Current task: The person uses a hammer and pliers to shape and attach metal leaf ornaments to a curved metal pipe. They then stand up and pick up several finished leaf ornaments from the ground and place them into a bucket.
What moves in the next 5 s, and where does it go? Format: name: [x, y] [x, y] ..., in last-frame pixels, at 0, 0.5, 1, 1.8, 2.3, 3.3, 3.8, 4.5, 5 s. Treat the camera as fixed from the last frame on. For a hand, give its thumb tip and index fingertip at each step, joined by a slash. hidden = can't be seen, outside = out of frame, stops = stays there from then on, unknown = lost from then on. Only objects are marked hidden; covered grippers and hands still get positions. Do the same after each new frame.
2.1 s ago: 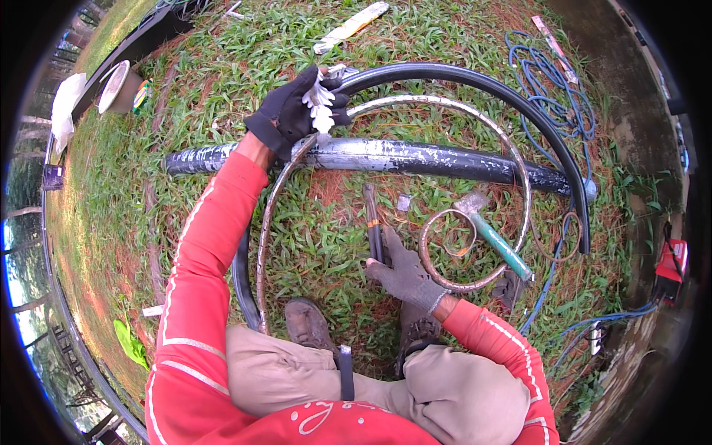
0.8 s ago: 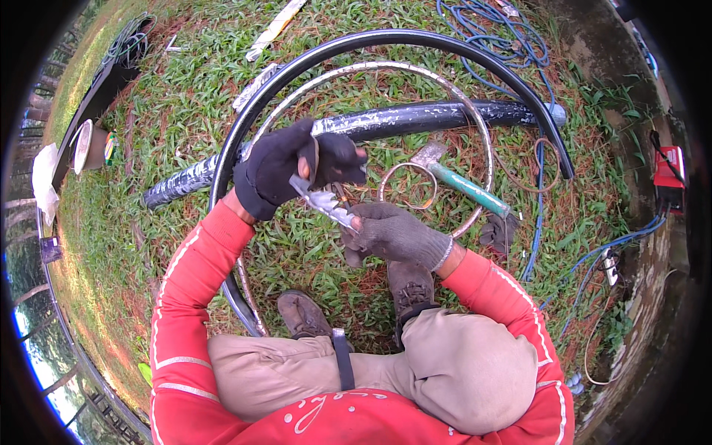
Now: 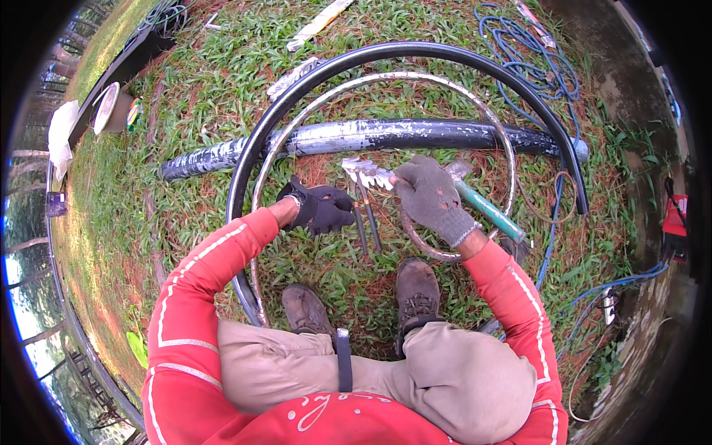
small silver metal leaf ornament: [369, 174] [377, 166] [359, 147] [325, 112] [324, 97] hidden hidden hidden hidden
left hand: [354, 220]/[348, 220] [362, 173]/[358, 155] [364, 151]/[365, 145] [311, 114]/[309, 113] [198, 166]/[195, 159] [286, 156]/[255, 107] [58, 235]/[46, 162] unknown
right hand: [396, 181]/[399, 178] [415, 182]/[416, 164] [386, 269]/[383, 261] [394, 248]/[391, 241] [366, 152]/[363, 149] [539, 201]/[537, 200] [580, 392]/[576, 389] [671, 290]/[666, 292] outside

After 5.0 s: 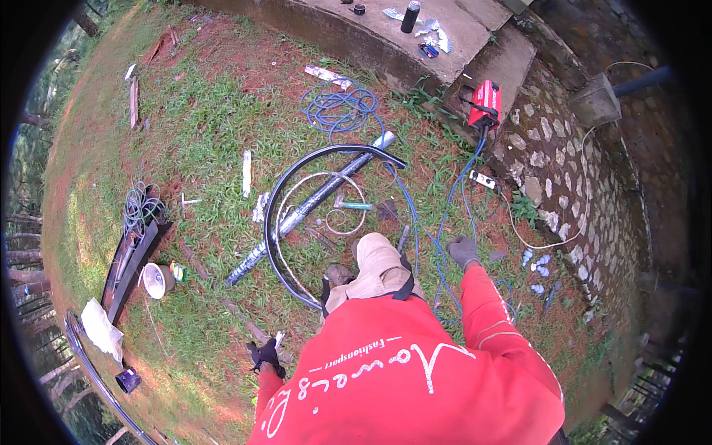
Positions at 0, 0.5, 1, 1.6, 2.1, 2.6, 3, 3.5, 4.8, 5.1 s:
large silver metal leaf ornament: [443, 39] [443, 39] [443, 39] [443, 39] [443, 39] [443, 39] [443, 39] [433, 34] [422, 66] [398, 121]
white-silver metal flower ornament: [431, 39] [431, 39] [431, 39] [431, 39] [428, 36] [426, 33] [424, 30] [446, 37] [435, 85] [425, 137]
left hand: [274, 338]/[252, 341] [273, 294]/[244, 295] [332, 239]/[297, 243] [419, 206]/[405, 220] [442, 193]/[424, 212] [453, 207]/[434, 221] [451, 207]/[434, 219] [446, 204]/[428, 216] [433, 200]/[414, 214] [432, 251]/[415, 262]
right hand: [449, 244]/[451, 246] [483, 214]/[485, 219] [452, 55]/[451, 48] [420, 33]/[417, 25] [423, 38]/[417, 35] [423, 36]/[419, 31] [426, 34]/[427, 28] [441, 25]/[441, 31] [425, 78]/[427, 78] [408, 132]/[410, 131]

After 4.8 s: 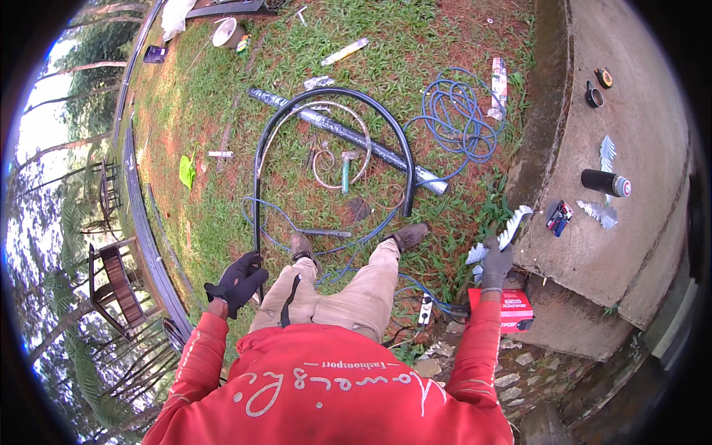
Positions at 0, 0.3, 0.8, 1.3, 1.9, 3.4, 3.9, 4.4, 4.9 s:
large silver metal leaf ornament: [510, 230] [423, 213] [343, 209] [304, 151] [296, 147] stops
white-silver metal flower ornament: [478, 255] [397, 250] [322, 243] [284, 175] [278, 202] [132, 131] [137, 88] [156, 45] [198, 49]
left hand: [265, 273]/[260, 257] [252, 277]/[249, 264] [229, 297]/[230, 295] [234, 319]/[237, 318] [207, 297]/[213, 297] [130, 130]/[134, 126] [135, 86]/[139, 84] [155, 43]/[159, 41] [196, 48]/[202, 47]
right hand: [490, 238]/[495, 239] [398, 228]/[406, 230] [309, 228]/[328, 225] [265, 165]/[282, 157] [258, 179]/[274, 180] [185, 65]/[192, 65] [222, 73]/[233, 73] [195, 17]/[205, 9] [219, 34]/[220, 26]

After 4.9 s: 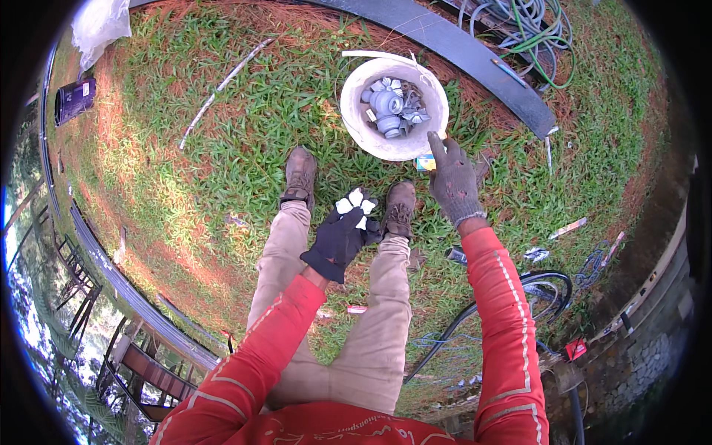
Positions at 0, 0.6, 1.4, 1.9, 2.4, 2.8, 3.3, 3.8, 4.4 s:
white-silver metal flower ornament: [357, 208] [350, 199] [330, 175] [325, 175] [316, 166] [311, 151] [280, 139] hidden hidden
grey-silver metal flower ornament: [386, 89] [366, 120] [335, 172] [337, 186] [327, 174] [320, 168] [287, 206] [93, 321] [68, 354]
ribbed silver metal flower ornament: [413, 112] [400, 109] [366, 150] [340, 181] [337, 165] [327, 145] [294, 148] hidden hidden
silver metal flower ornament: hidden hidden hidden hidden hidden [402, 115] [319, 118] hidden hidden
left hand: [358, 209]/[362, 191] [336, 192]/[352, 187] [312, 184]/[332, 176] [329, 189]/[326, 169] [321, 173]/[324, 164] [318, 158]/[325, 143] [267, 167]/[301, 146] unknown
right hand: [438, 169]/[432, 133] [401, 111]/[408, 100] [339, 186]/[349, 168] [345, 196]/[356, 168] [386, 96]/[391, 89] [406, 124]/[412, 122] [322, 145]/[334, 139] unknown

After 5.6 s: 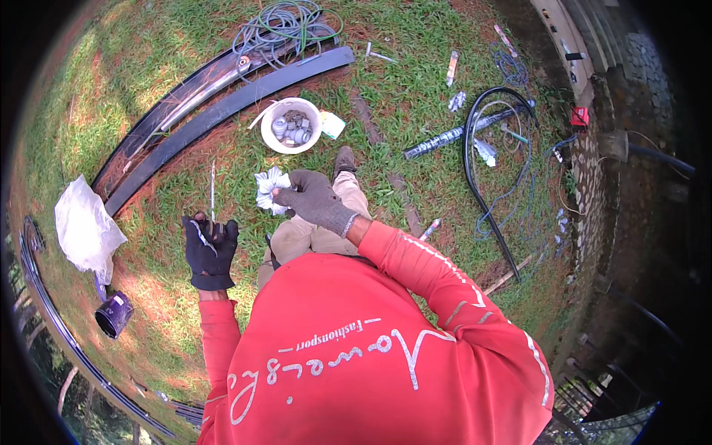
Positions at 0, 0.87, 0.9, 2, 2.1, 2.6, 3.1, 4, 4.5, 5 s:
white-silver metal flower ornament: [271, 188] hidden hidden [303, 175] [301, 178] [311, 178] [313, 181] [305, 182] [298, 207] [272, 196]
grey-silver metal flower ornament: hidden [269, 183] [269, 182] [277, 168] [276, 171] [290, 175] [294, 176] [273, 180] [265, 201] [247, 214]
ribbed silver metal flower ornament: hidden hidden hidden [316, 147] [313, 148] [325, 153] [331, 138] [325, 143] [320, 178] [321, 194]
silver metal flower ornament: hidden hidden hidden [354, 128] [343, 128] [347, 129] [355, 119] [344, 110] [331, 139] [333, 172]
left hand: [188, 216]/[203, 215] [259, 153]/[292, 132] [261, 152]/[293, 132] [289, 138]/[323, 131] [279, 134]/[321, 126] [297, 133]/[325, 130] [300, 142]/[320, 139] [278, 138]/[321, 127] [270, 161]/[310, 147] [233, 186]/[259, 151]
right hand: [277, 192]/[286, 196] [294, 190]/[305, 169] [294, 192]/[305, 170] [362, 147]/[363, 128] [356, 146]/[356, 126] [361, 143]/[368, 116] [374, 135]/[372, 122] [331, 145]/[339, 121] [335, 170]/[340, 154] [337, 181]/[337, 190]

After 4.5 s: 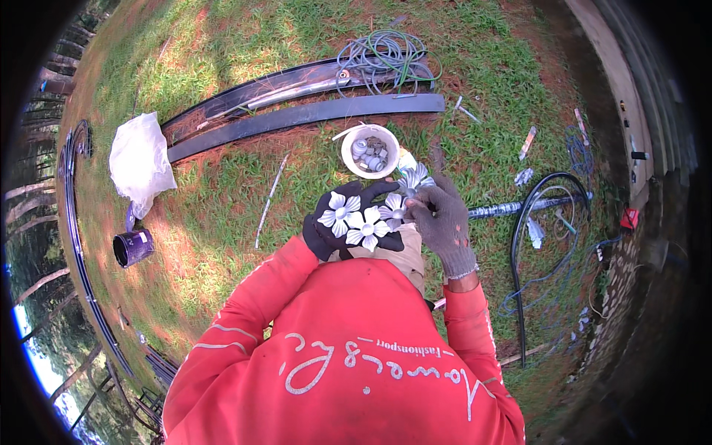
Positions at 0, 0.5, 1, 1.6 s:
white-silver metal flower ornament: [366, 229] [345, 211] [325, 211] hidden
grey-silver metal flower ornament: [339, 214] [317, 218] [302, 225] [305, 229]
ribbed silver metal flower ornament: [393, 211] [388, 225] [337, 223] hidden
silver metal flower ornament: [414, 181] [405, 210] [352, 206] [332, 205]
left hand: [356, 181]/[392, 181] [313, 189]/[346, 169] [293, 199]/[314, 170] [285, 200]/[301, 168]
right hand: [409, 209]/[417, 198] [407, 219]/[403, 226] [348, 213]/[352, 223] [329, 213]/[346, 214]

